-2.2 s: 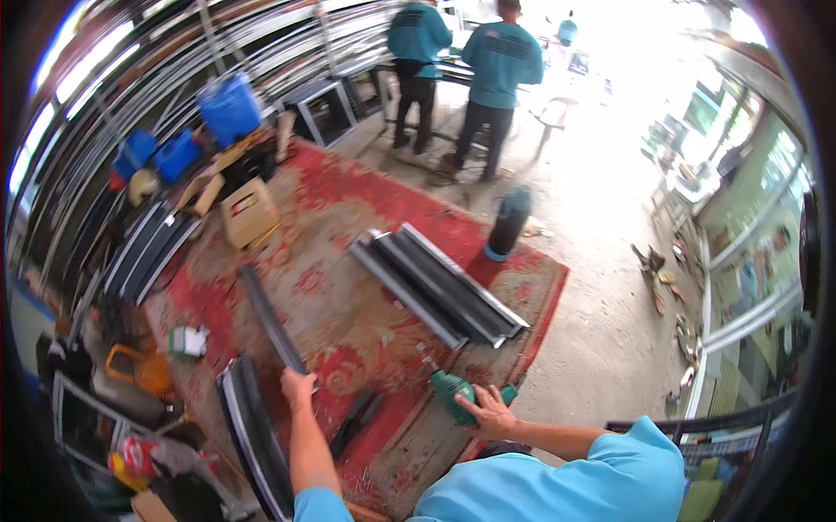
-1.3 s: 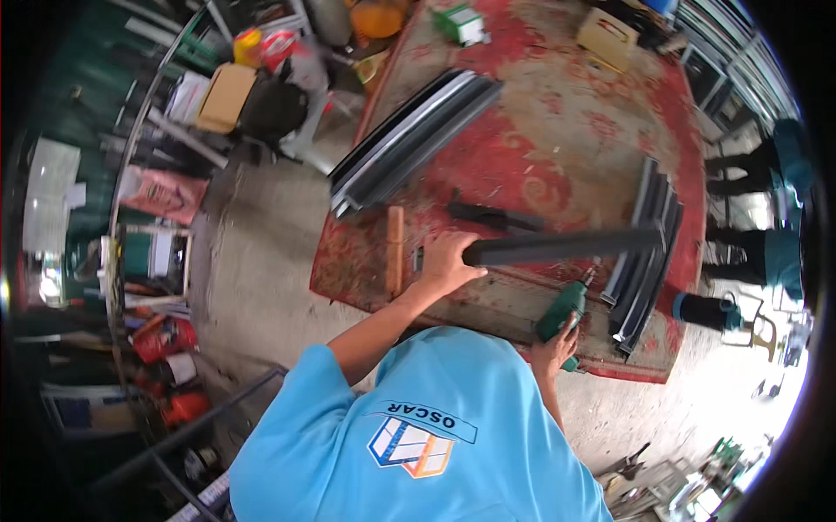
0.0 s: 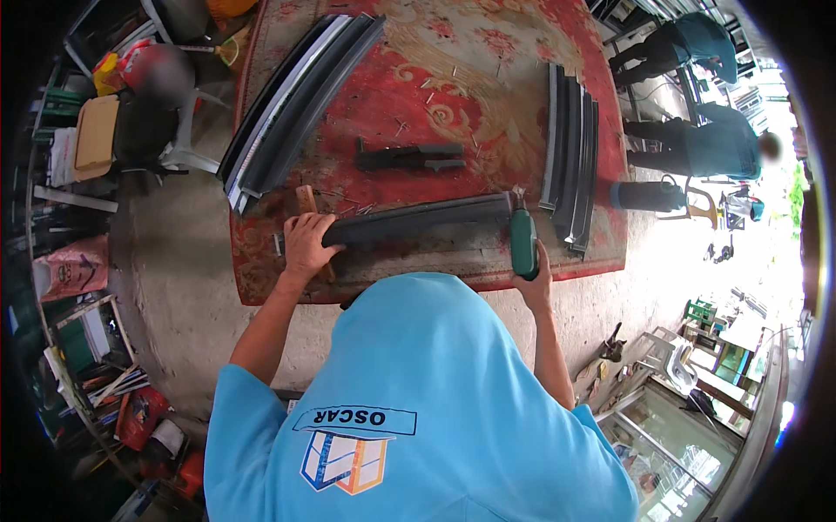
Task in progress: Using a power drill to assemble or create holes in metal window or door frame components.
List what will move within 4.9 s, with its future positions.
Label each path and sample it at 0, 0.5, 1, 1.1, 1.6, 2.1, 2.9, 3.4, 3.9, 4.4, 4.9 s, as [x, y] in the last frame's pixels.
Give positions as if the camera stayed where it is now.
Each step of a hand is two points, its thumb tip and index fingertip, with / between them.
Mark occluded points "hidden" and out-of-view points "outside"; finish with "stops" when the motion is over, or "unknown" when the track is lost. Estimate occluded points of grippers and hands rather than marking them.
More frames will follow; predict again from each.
green power drill: [524, 243] [564, 273] [562, 257] [561, 251] [561, 241] [565, 240] [568, 222] [567, 231] [568, 226] [569, 250] [563, 249]
dark metal frame profile: [398, 221] [399, 231] [403, 237] [402, 238] [404, 240] stops
left hand: [339, 247]/[333, 218] [370, 255]/[365, 211] [412, 249]/[417, 219] [414, 250]/[419, 220] [419, 253]/[423, 225] [422, 255]/[426, 227] stops
right hand: [516, 274]/[537, 241] [568, 286]/[565, 281] [561, 275]/[572, 252] [561, 269]/[570, 252] [563, 256]/[572, 241] [567, 255]/[575, 242] [577, 234]/[580, 222] [575, 247]/[577, 224] [570, 237]/[575, 230] [571, 267]/[580, 246] [566, 267]/[575, 243]

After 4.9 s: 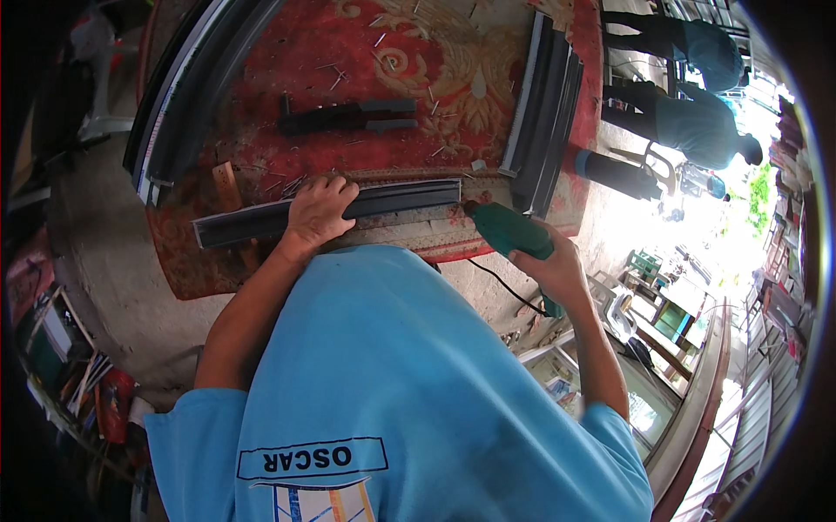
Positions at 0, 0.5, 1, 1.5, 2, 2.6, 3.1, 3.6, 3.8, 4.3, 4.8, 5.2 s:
green power drill: [511, 231] [506, 232] [505, 235] [496, 231] [520, 250] [494, 283] [499, 273] [504, 258] [529, 228] [531, 194] stops
dark metal frame profile: [329, 209] [329, 208] [328, 210] [330, 206] [331, 202] [270, 101] [329, 172] [337, 170] stops
left hand: [349, 219]/[352, 191] [349, 220]/[352, 191] [349, 221]/[352, 188] [350, 218]/[351, 190] [347, 210]/[349, 184] [242, 79]/[252, 59] [323, 161]/[339, 164] [384, 205]/[364, 173] [383, 179]/[382, 145] [377, 177]/[375, 154] stops
right hand: [512, 256]/[525, 223] [507, 260]/[520, 226] [510, 263]/[522, 226] [502, 258]/[515, 219] [517, 270]/[525, 248] [496, 298]/[503, 279] [500, 289]/[509, 268] [507, 281]/[520, 255] [528, 249]/[536, 230] [531, 209]/[542, 196] stops

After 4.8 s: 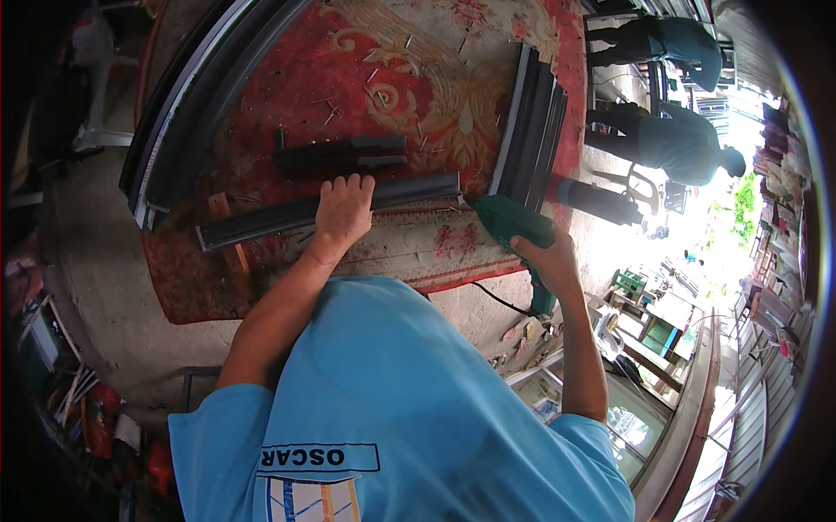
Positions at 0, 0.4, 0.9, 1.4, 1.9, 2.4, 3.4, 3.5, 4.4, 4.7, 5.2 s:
green power drill: [515, 224] [515, 224] [514, 224] [515, 224] [514, 223] [508, 226] [494, 229] [493, 228] [519, 210] stops
right hand: [514, 241]/[524, 226] [514, 241]/[523, 226] [513, 242]/[523, 227] [514, 240]/[525, 225] [514, 240]/[524, 226] [506, 249]/[520, 221] [499, 255]/[513, 211] [500, 253]/[512, 209] [520, 229]/[532, 209] unknown

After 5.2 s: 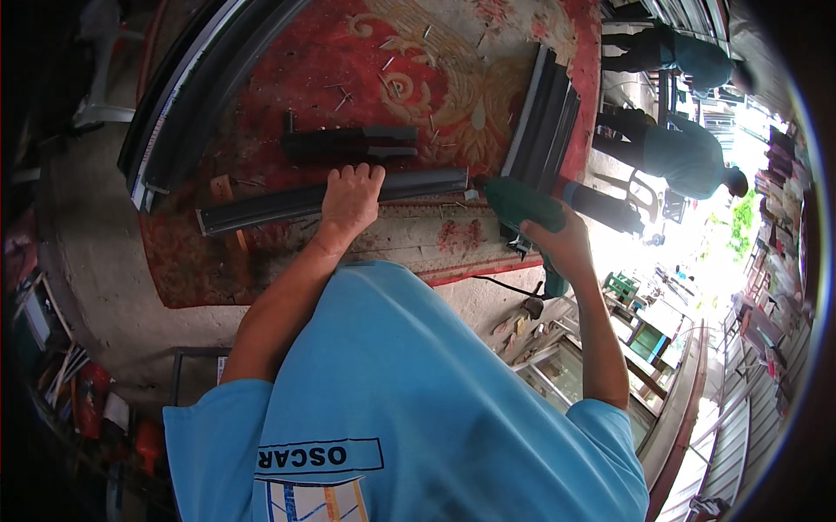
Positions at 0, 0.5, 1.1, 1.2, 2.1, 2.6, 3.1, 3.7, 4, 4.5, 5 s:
green power drill: [524, 207] [526, 202] [528, 181] [528, 181] [536, 210] [517, 261] [478, 277] [493, 273] [495, 286] stops
dark metal frame profile: [334, 194] [334, 196] [334, 197] [334, 197] [337, 188] [337, 185] [411, 51] [297, 8] [277, 50] stops
dark metal frame profile with pale edge: [528, 114] [528, 114] [528, 114] [528, 114] [528, 114] [528, 114] [528, 114] [528, 114] [528, 114] [514, 118] [496, 107]
left hand: [369, 193]/[374, 179] [372, 200]/[374, 177] [366, 193]/[373, 180] [366, 192]/[373, 179] [374, 194]/[372, 171] [372, 191]/[369, 166] [387, 100]/[356, 66] [287, 43]/[285, 0] [419, 110]/[416, 86] [497, 166]/[484, 153] [422, 164]/[406, 117]
right hand: [523, 226]/[537, 207] [529, 218]/[538, 201] [536, 199]/[544, 179] [539, 200]/[546, 183] [540, 201]/[536, 203] [511, 281]/[525, 261] [473, 295]/[481, 281] [488, 295]/[501, 275] [487, 306]/[499, 285] [487, 309]/[499, 287] [490, 305]/[503, 281]

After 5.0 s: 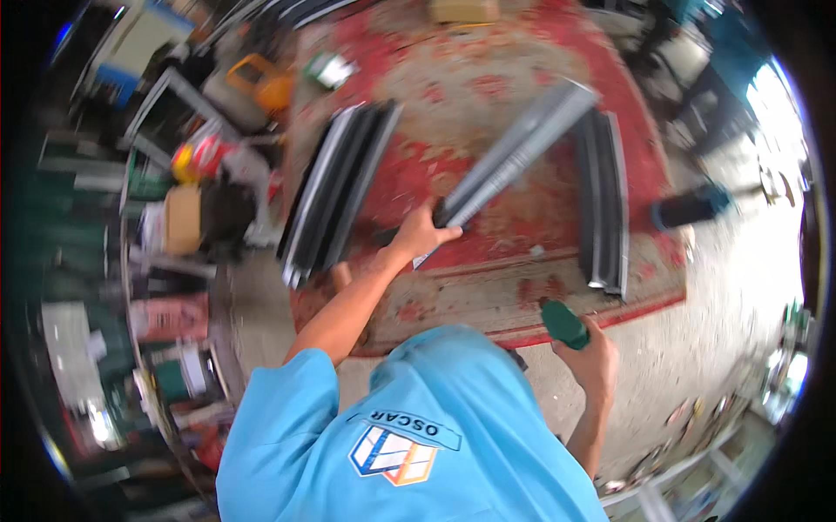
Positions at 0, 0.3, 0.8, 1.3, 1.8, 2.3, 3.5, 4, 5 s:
green power drill: [564, 325] [562, 326] [556, 341] [555, 315] [548, 261] [547, 260] [537, 255] [527, 253] [540, 254]
dark metal frame profile with pale edge: [503, 163] [482, 284] [427, 264] [423, 266] [426, 271] [423, 269] [426, 274] [422, 275] [386, 254]
left hand: [461, 231]/[446, 201] [447, 302]/[453, 267] [400, 284]/[403, 259] [437, 279]/[430, 247] [447, 277]/[436, 258] [447, 274]/[437, 250] [514, 238]/[512, 240] [501, 243]/[503, 238] [377, 262]/[385, 263]
right hand: [555, 348]/[574, 323] [559, 345]/[576, 320] [553, 361]/[570, 333] [550, 338]/[577, 309] [545, 279]/[566, 250] [544, 280]/[564, 252] [533, 276]/[557, 246] [526, 275]/[546, 244] [537, 279]/[554, 247]

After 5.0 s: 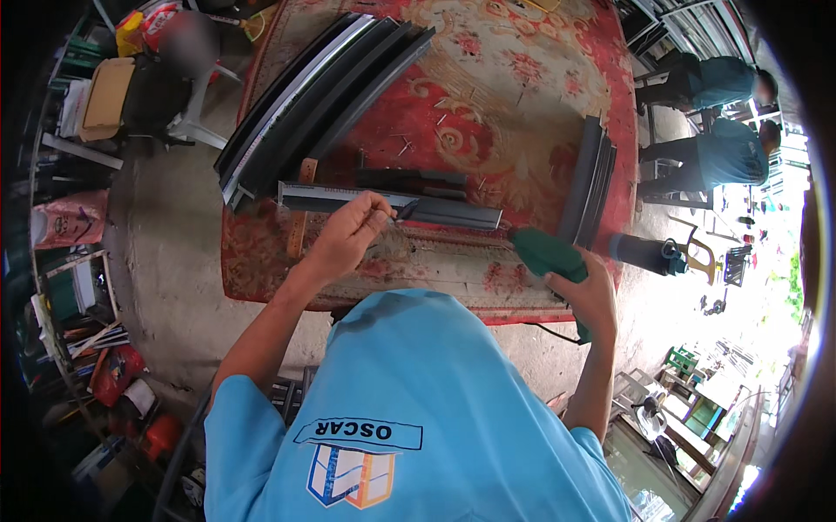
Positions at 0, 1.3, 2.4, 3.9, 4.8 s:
green power drill: [549, 257] [508, 273] stops
dark metal frame profile with pale edge: [392, 206] [391, 206] [382, 195] [377, 236] [393, 248]
thin black strip: [404, 213] [337, 213] [301, 263] [238, 327] [352, 226]
left hand: [381, 214]/[386, 216] [322, 193]/[332, 195] [323, 237]/[296, 222] [226, 273]/[234, 259] [332, 232]/[339, 218]
right hand: [547, 282]/[561, 255] [422, 218]/[416, 181] [427, 215]/[422, 180] [403, 247]/[407, 206] [358, 275]/[354, 260]

